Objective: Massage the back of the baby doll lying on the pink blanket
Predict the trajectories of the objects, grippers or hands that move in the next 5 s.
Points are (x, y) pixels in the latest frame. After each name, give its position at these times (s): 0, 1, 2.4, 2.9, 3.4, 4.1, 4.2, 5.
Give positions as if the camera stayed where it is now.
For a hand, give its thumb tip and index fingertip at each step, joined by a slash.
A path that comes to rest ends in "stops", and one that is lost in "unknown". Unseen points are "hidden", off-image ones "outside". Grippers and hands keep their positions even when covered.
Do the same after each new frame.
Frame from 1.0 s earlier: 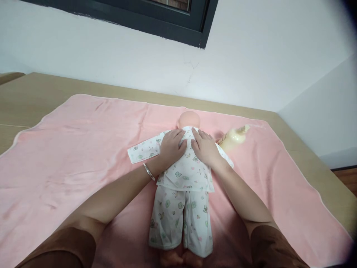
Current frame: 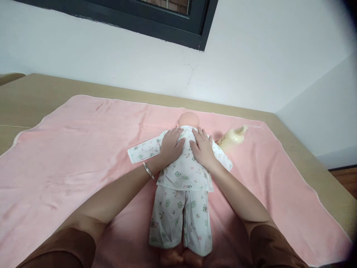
baby doll in white patterned pajamas: (184, 176) (185, 177) (184, 173) (184, 173) (190, 174) (198, 165) (197, 166) (194, 165)
left hand: (183, 138)/(184, 131) (176, 134)/(183, 132) (178, 135)/(183, 132) (178, 136)/(184, 133) (181, 138)/(185, 133) (180, 138)/(179, 151) (180, 140)/(176, 155) (183, 135)/(187, 129)
right hand: (193, 141)/(193, 130) (183, 150)/(182, 136) unknown

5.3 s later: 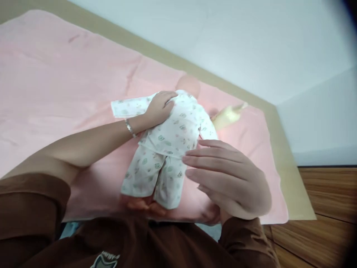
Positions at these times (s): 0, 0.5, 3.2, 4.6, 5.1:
left hand: (176, 101)/(179, 97) (221, 91)/(229, 103) unknown
right hand: (205, 186)/(185, 182) (255, 112)/(252, 95) unknown

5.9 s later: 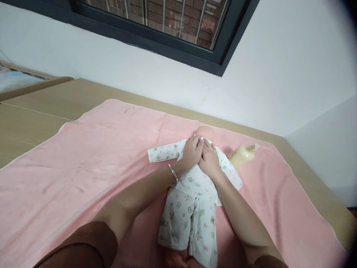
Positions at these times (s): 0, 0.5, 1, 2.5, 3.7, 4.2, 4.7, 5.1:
left hand: (201, 140)/(204, 137) (202, 144)/(206, 143) (196, 141)/(199, 138) (197, 145)/(199, 140) (200, 149)/(201, 144) (200, 150)/(201, 145) (202, 150)/(203, 149) (200, 149)/(200, 144)
right hand: (199, 153)/(195, 143) (200, 154)/(194, 145) (197, 159)/(194, 148) (202, 151)/(202, 141) (205, 154)/(206, 146) (208, 152)/(208, 149) (207, 152)/(206, 144) (208, 151)/(209, 144)

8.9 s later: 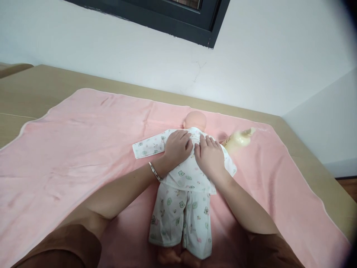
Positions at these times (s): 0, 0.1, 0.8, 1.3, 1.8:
left hand: (189, 140)/(192, 136) (189, 139)/(191, 135) (190, 139)/(190, 130) (191, 140)/(191, 131) (186, 139)/(180, 120)
right hand: (198, 144)/(201, 134) (198, 144)/(201, 134) (197, 139)/(203, 130) (199, 141)/(203, 133) (190, 147)/(191, 134)

